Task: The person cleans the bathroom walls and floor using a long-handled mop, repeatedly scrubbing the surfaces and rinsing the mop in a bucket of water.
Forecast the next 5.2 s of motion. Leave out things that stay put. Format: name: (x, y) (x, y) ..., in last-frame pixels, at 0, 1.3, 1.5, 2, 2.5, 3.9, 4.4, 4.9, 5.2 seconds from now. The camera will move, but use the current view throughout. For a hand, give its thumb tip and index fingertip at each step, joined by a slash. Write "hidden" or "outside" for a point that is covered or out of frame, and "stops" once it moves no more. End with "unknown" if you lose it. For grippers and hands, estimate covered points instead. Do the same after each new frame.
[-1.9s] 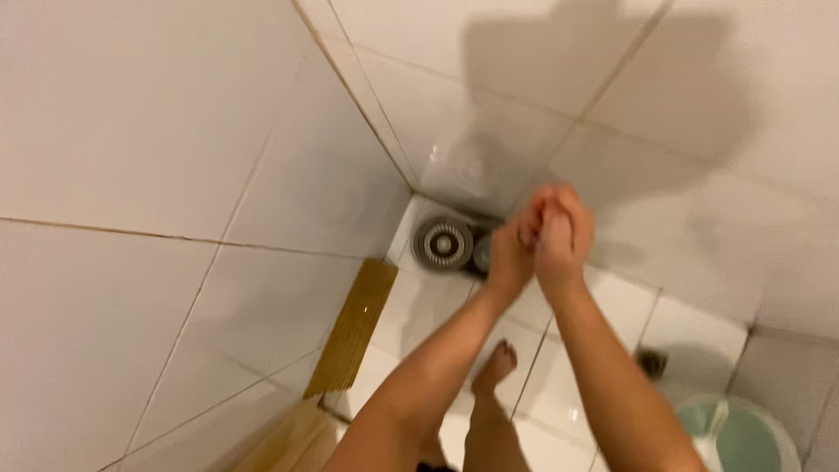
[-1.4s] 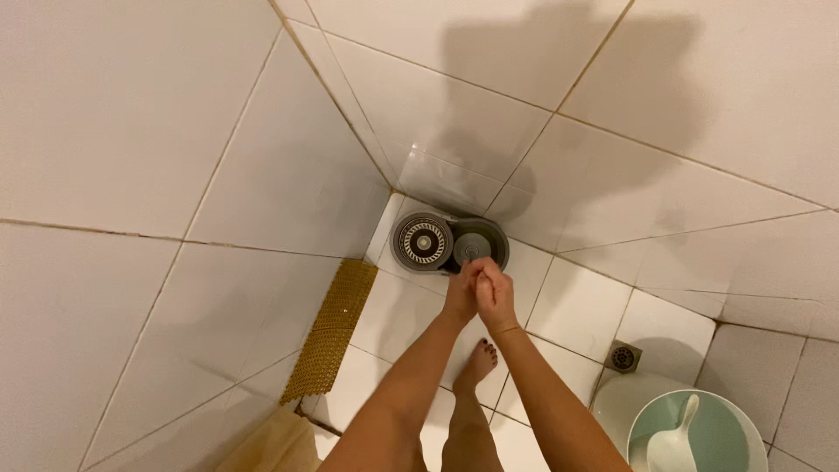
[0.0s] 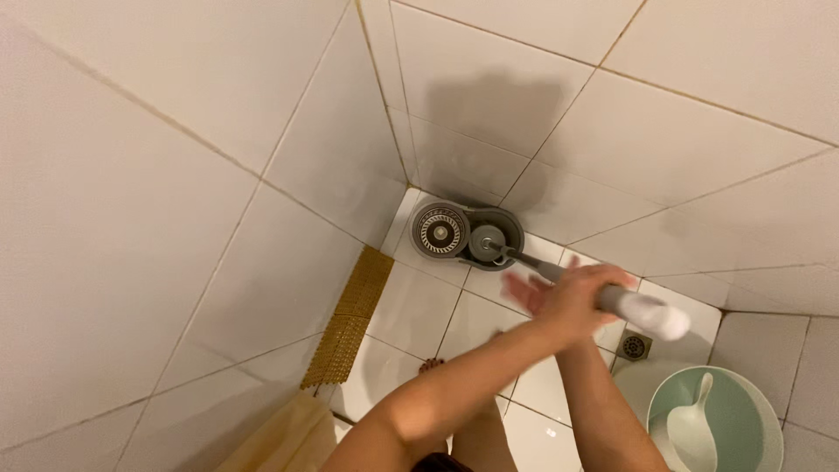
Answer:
long-handled mop with green head: (537, 266) (511, 307) (489, 293) (435, 320) (448, 229) (419, 238) (344, 322) (276, 155) (297, 276)
left hand: (610, 314)/(622, 282) (548, 337)/(539, 330) (526, 321)/(515, 306) (464, 333)/(466, 332) (475, 253)/(473, 251) (448, 270)/(441, 271) (374, 396)/(374, 380) (307, 210)/(306, 216) (332, 305)/(328, 307)
right hand: (549, 265)/(533, 265) outside/(630, 441) (618, 421)/(618, 390) (552, 456)/(552, 426) (537, 408)/(544, 377) (499, 411)/(509, 384) (468, 446)/(477, 416) (398, 411)/(410, 372) (397, 458)/(403, 433)

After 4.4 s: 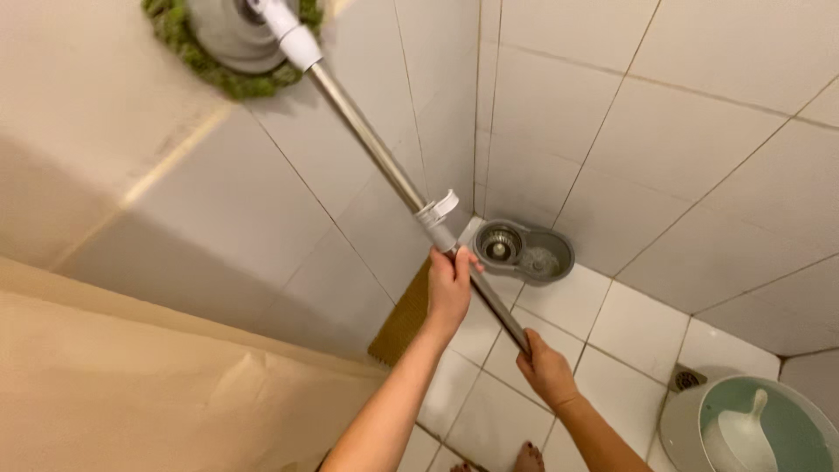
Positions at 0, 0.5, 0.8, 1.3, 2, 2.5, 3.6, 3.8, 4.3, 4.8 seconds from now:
long-handled mop with green head: (437, 229) (423, 95) (413, 187) (420, 164) (427, 113) (409, 49) (315, 206) (338, 265) (316, 274) (204, 120)
left hand: (464, 249)/(462, 248) (441, 116)/(435, 128) (439, 196)/(432, 206) (440, 178)/(434, 190) (445, 138)/(430, 140) (426, 78)/(411, 91) (326, 228)/(320, 237) (347, 290)/(339, 291) (310, 291)/(302, 294) (198, 160)/(187, 156)
right hand: (522, 355)/(529, 330) (472, 294)/(481, 270) (469, 342)/(474, 323) (458, 344)/(468, 311) (449, 303)/(466, 259) (428, 260)/(435, 230) (381, 346)/(389, 315) (392, 359)/(405, 327) (353, 401)/(363, 366) (318, 311)/(329, 286)

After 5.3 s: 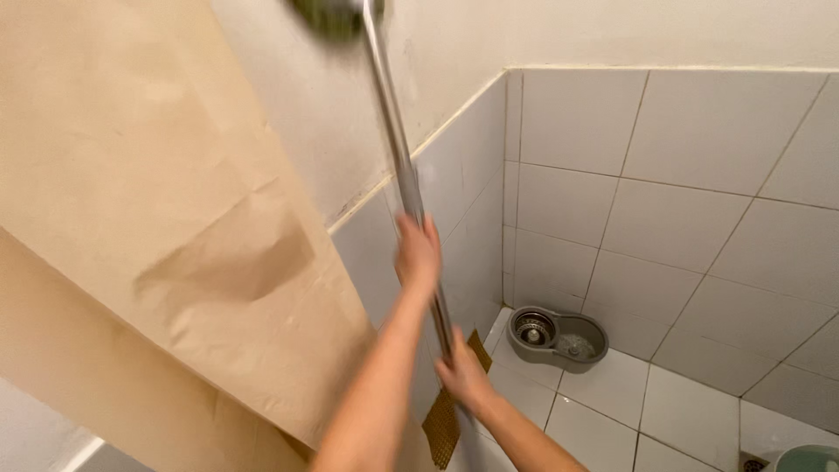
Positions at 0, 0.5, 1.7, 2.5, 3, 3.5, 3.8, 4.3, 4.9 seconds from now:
long-handled mop with green head: (410, 197) (428, 255) (455, 268) (500, 359) (502, 346) (539, 373) (551, 389) (541, 417) (547, 337)
left hand: (429, 219)/(418, 231) (440, 281)/(419, 276) (467, 290)/(458, 291) (532, 368)/(521, 368) (532, 342)/(527, 342) (564, 369)/(568, 374) (568, 382)/(578, 391) (561, 407)/(567, 410) (559, 337)/(571, 342)
right hand: (432, 369)/(439, 338) (436, 415)/(444, 380) (465, 408)/(469, 373) (557, 424)/(558, 398) (576, 371)/(577, 358) (633, 400)/(628, 386) (664, 444)/(645, 410) outside/(734, 449) (772, 405)/(763, 374)

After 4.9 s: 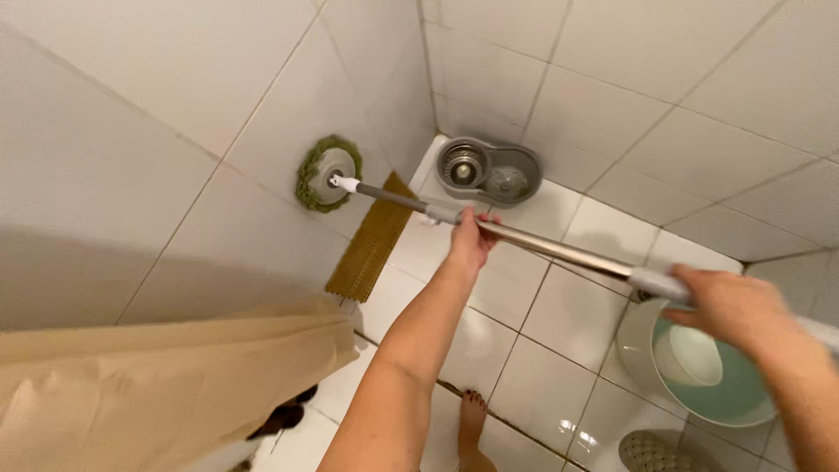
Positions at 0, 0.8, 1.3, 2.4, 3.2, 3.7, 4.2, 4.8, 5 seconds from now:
long-handled mop with green head: (446, 215) (485, 138) (444, 173) (428, 187) (417, 216) (400, 255) (374, 240) (353, 295) (342, 306)
left hand: (468, 212)/(481, 219) (522, 151)/(512, 165) (464, 198)/(465, 202) (439, 210)/(440, 221) (434, 251)/(437, 258) (436, 286)/(438, 291) (407, 282)/(407, 289) (388, 338)/(390, 346) (372, 348)/(375, 353)
right hand: (663, 313)/(671, 277) (580, 327)/(612, 309) (486, 341)/(509, 326) (431, 309)/(451, 282) (434, 349)/(447, 323) (455, 413)/(454, 384) (412, 440)/(427, 403) outside/(414, 470) outside

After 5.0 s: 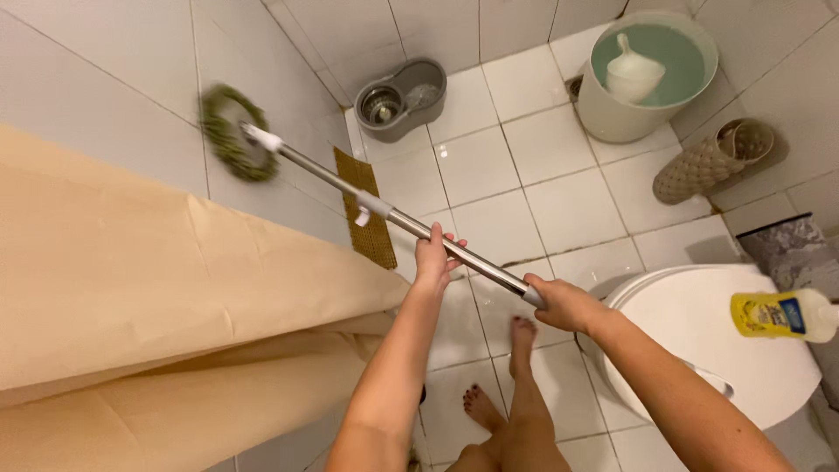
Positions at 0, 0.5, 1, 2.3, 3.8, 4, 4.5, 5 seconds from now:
long-handled mop with green head: (387, 211) (375, 215) (408, 262) (344, 68) (418, 44) (464, 38) (509, 54) (462, 158)
left hand: (435, 226)/(441, 232) (418, 230)/(422, 235) (447, 272)/(458, 282) (374, 81)/(384, 99) (423, 70)/(437, 82) (485, 61)/(481, 71) (526, 86)/(518, 99) (488, 182)/(487, 184)
right hand: (540, 315)/(526, 289) (517, 318)/(506, 291) (555, 342)/(532, 314) (454, 159)/(459, 141) (531, 80)/(514, 49) (574, 81)/(561, 49) (553, 109)/(555, 98) (500, 180)/(501, 168)

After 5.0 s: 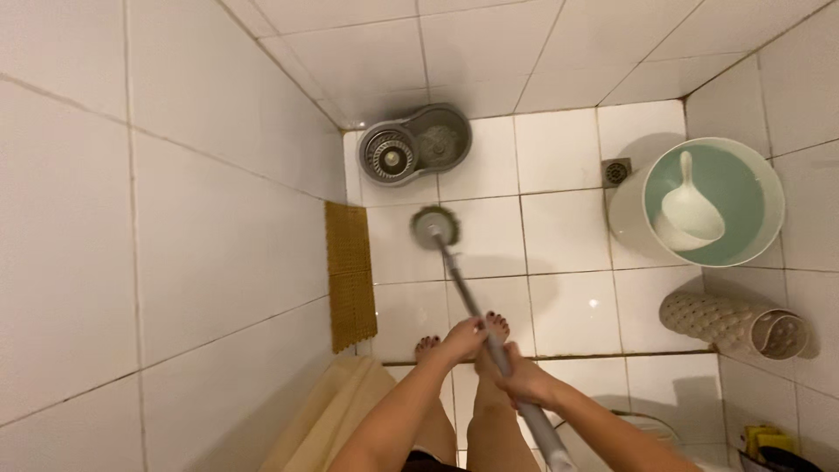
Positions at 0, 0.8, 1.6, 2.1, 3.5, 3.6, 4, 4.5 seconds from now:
long-handled mop with green head: (468, 299) (410, 296) (422, 414) (423, 454) (522, 393) (561, 402) (535, 418) (559, 457)
left hand: (489, 331)/(488, 322) (447, 324)/(427, 306) (450, 425)/(432, 416) (451, 458)/(435, 439) (539, 461)/(527, 438) outside/(564, 447) outside/(523, 467) outside/(567, 468)
right hand: (502, 382)/(507, 345) (435, 376)/(441, 337) outside/(454, 457) outside (536, 445)/(539, 409) (568, 451)/(569, 419) outside/(541, 436) outside

